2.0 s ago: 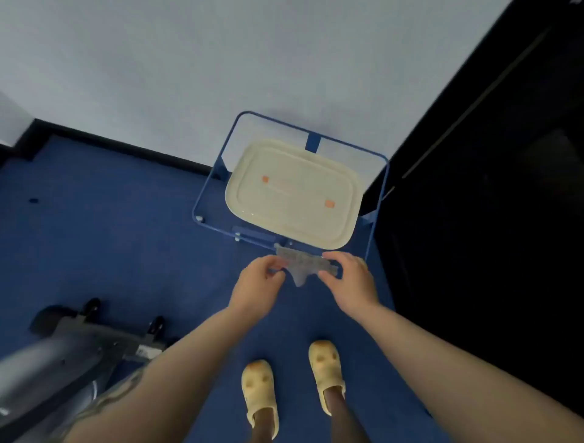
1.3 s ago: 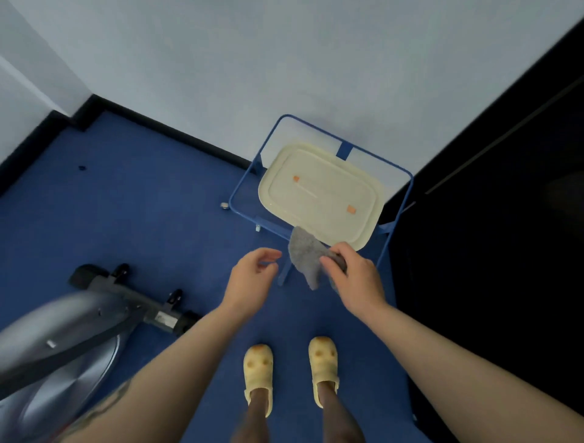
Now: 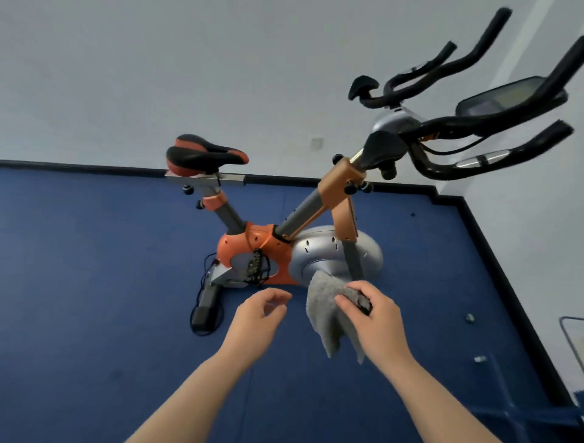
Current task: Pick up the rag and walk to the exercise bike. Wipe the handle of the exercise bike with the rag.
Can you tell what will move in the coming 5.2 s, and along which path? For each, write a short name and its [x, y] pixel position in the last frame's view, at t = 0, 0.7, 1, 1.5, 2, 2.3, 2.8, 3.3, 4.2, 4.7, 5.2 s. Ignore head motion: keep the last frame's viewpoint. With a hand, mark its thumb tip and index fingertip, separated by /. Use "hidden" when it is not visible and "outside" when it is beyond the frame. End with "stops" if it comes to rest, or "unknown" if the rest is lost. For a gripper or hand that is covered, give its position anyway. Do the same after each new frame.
gray rag: [328, 309] [181, 236] [145, 205] [97, 178] [99, 156] [115, 132] [150, 104] [179, 95] [250, 83] [266, 87] [303, 92]
left hand: [282, 306]/[293, 298] [153, 239]/[161, 231] [122, 206]/[127, 199] [63, 171]/[67, 166] [82, 153]/[84, 147] [107, 124]/[110, 120] [143, 98]/[145, 96] [185, 91]/[185, 89] [268, 77]/[267, 74] [285, 87]/[283, 85] [327, 86]/[327, 82]
right hand: [337, 298]/[339, 295] [188, 226]/[188, 223] [151, 199]/[148, 196] [104, 169]/[105, 168] [106, 152]/[105, 149] [122, 129]/[120, 127] [154, 104]/[152, 102] [184, 93]/[183, 91] [254, 82]/[254, 79] [269, 86]/[268, 83] [307, 90]/[307, 87]

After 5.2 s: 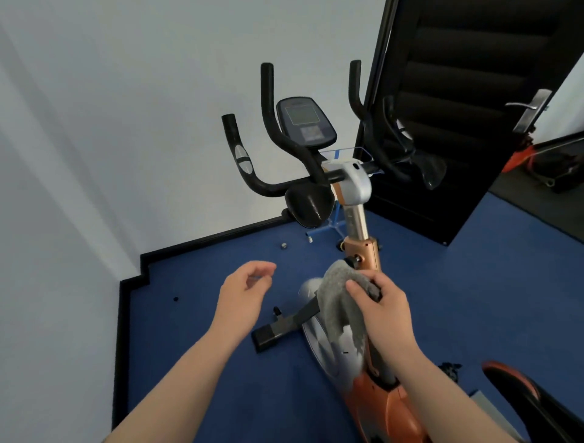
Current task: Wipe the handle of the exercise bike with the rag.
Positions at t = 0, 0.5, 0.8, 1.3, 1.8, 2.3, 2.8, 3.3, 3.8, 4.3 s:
gray rag: [339, 300] [305, 224] [313, 206] [320, 199] [319, 189] [316, 192] [301, 183] [308, 195] stops
left hand: [267, 279]/[279, 268] [276, 199]/[284, 189] [288, 193]/[292, 183] [290, 194]/[291, 185] [292, 197]/[291, 186] [291, 200]/[289, 186] stops
right hand: [349, 280]/[349, 278] [316, 199]/[309, 200] [308, 203]/[309, 201] [325, 201]/[323, 198] [322, 199]/[320, 197] [314, 182]/[319, 184] [301, 177]/[303, 177] [311, 199]/[311, 198] [314, 187]/[316, 182] [313, 173]/[314, 178]

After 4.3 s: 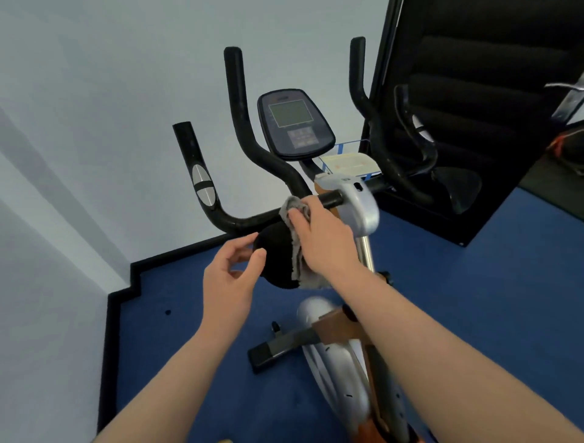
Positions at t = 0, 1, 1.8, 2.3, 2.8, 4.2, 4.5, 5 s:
gray rag: [297, 237] [297, 248] [272, 259] [262, 245] [264, 250] [300, 226] stops
left hand: [260, 249]/[259, 235] [261, 252]/[261, 235] [255, 266]/[258, 241] [243, 262]/[256, 240] [242, 252]/[260, 236] [261, 234]/[276, 234] stops
right hand: [295, 208]/[299, 212] [298, 232]/[298, 220] [271, 262]/[269, 252] [259, 233]/[254, 226] [263, 242]/[260, 230] [302, 221]/[306, 218] [307, 225]/[304, 223] [309, 208]/[308, 220]

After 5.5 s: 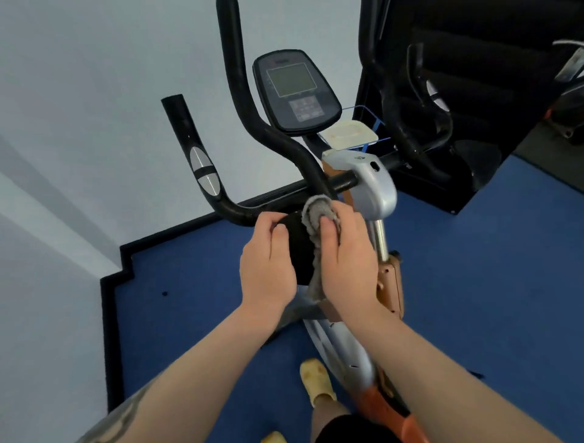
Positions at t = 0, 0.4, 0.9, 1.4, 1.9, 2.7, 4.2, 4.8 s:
gray rag: [318, 230] [314, 231] [319, 238] [320, 241] [320, 241] [325, 243] [308, 242] [305, 244]
left hand: [279, 225]/[295, 222] [279, 226]/[294, 213] [279, 227]/[296, 213] [284, 236]/[288, 216] [282, 238]/[287, 217] [278, 242]/[286, 226] [291, 248]/[289, 228] [289, 264]/[285, 238]
right hand: [327, 216]/[319, 213] [318, 210]/[312, 221] [320, 216]/[310, 217] [318, 208]/[317, 219] [317, 213]/[319, 218] [326, 225]/[321, 217] [305, 221]/[305, 206] [294, 200]/[303, 203]

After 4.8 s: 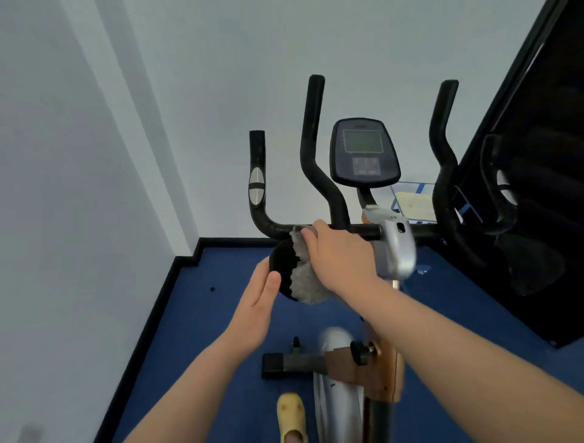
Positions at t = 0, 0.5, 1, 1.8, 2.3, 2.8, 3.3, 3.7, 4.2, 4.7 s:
gray rag: [305, 267] [310, 265] [281, 257] [283, 269] [287, 265] [315, 253] [349, 246] [344, 234] [338, 241] [343, 232]
left hand: [278, 271]/[286, 251] [279, 269]/[288, 249] [257, 260]/[277, 244] [259, 253]/[281, 240] [262, 257]/[279, 240] [286, 236]/[298, 231] [297, 224]/[311, 236] [287, 222]/[305, 232] stops
right hand: [307, 225]/[318, 233] [314, 248]/[323, 247] [284, 264]/[281, 250] [290, 229]/[285, 222] [291, 243]/[296, 228] [305, 252]/[326, 228] [345, 232]/[355, 217] [336, 224]/[338, 218] [340, 217]/[337, 213] [336, 231]/[333, 230]

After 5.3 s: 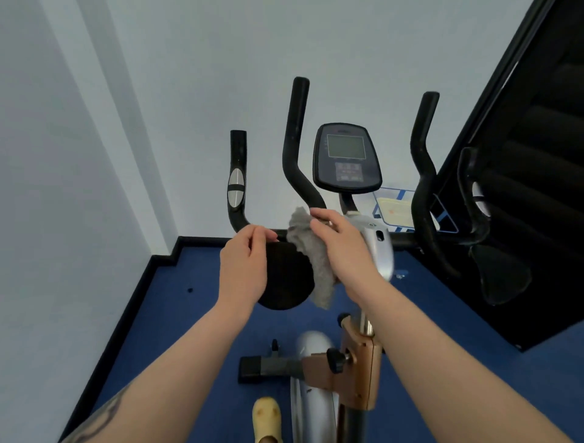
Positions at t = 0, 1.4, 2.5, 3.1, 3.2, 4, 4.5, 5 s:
gray rag: [312, 251] [305, 279] [287, 267] [290, 266] [286, 263] [293, 260] [299, 261] [281, 269]
left hand: [259, 228]/[279, 237] [249, 237]/[268, 243] [272, 269]/[265, 261] [269, 258]/[271, 247] [264, 237]/[278, 242] [255, 236]/[276, 239] stops
right hand: [312, 219]/[304, 212] [315, 265]/[307, 266] [257, 229]/[263, 248] [294, 237]/[301, 251] [299, 231]/[301, 246] [301, 257]/[308, 247] [321, 219]/[329, 220] [277, 231]/[278, 225]

